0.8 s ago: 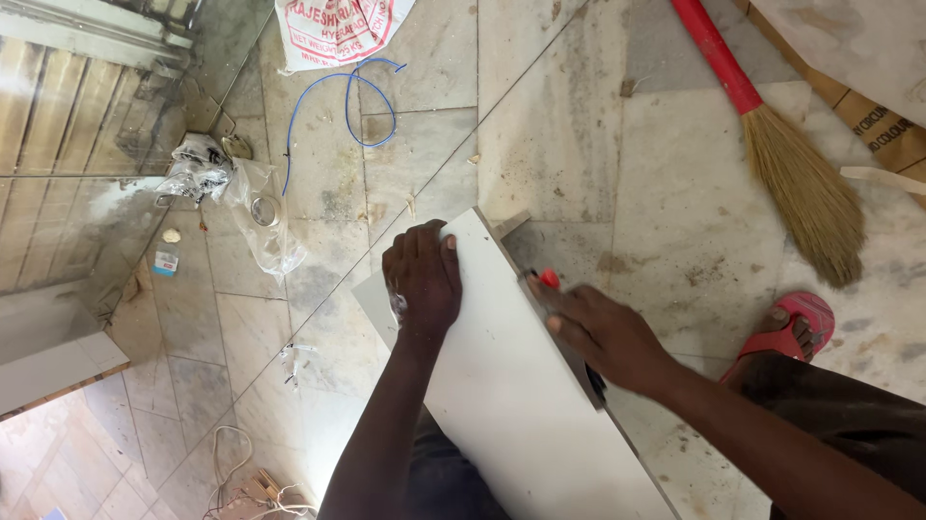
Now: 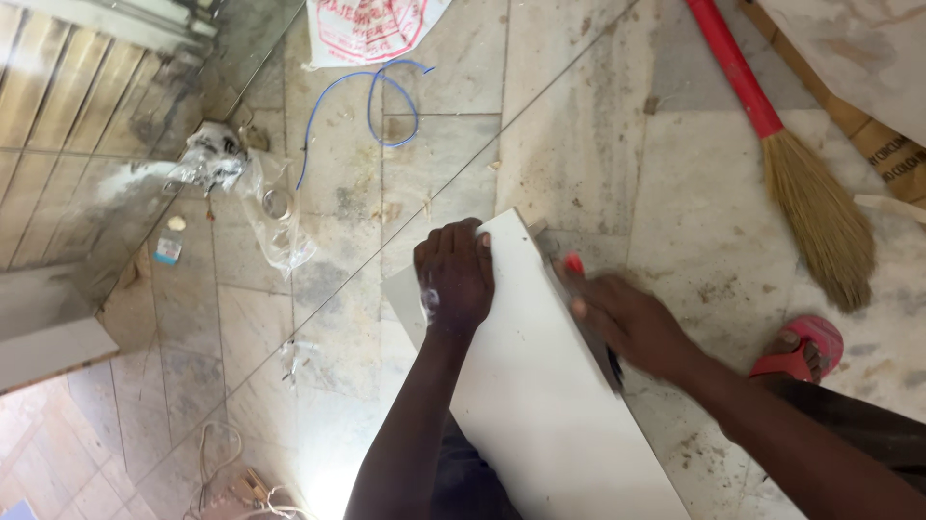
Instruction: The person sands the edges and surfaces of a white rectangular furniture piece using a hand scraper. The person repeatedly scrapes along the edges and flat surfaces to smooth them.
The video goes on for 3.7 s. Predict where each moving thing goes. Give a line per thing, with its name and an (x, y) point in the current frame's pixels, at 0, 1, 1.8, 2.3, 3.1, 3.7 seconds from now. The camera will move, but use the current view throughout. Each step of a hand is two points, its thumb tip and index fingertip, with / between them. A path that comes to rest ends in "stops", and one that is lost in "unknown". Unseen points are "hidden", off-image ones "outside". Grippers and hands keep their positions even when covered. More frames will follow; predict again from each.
metal hand scraper with red knob: (586, 321) (649, 382) (703, 452) outside (647, 303) (722, 495)
left hand: (484, 234)/(478, 222) (501, 265)/(520, 224) (554, 289)/(567, 253) (567, 291)/(564, 275) (576, 281)/(555, 286) (590, 294)/(565, 303)
right hand: (576, 302)/(563, 263) (638, 362)/(658, 330) (684, 428)/(724, 410) outside/(590, 504) (620, 295)/(649, 236) (726, 503)/(778, 443)

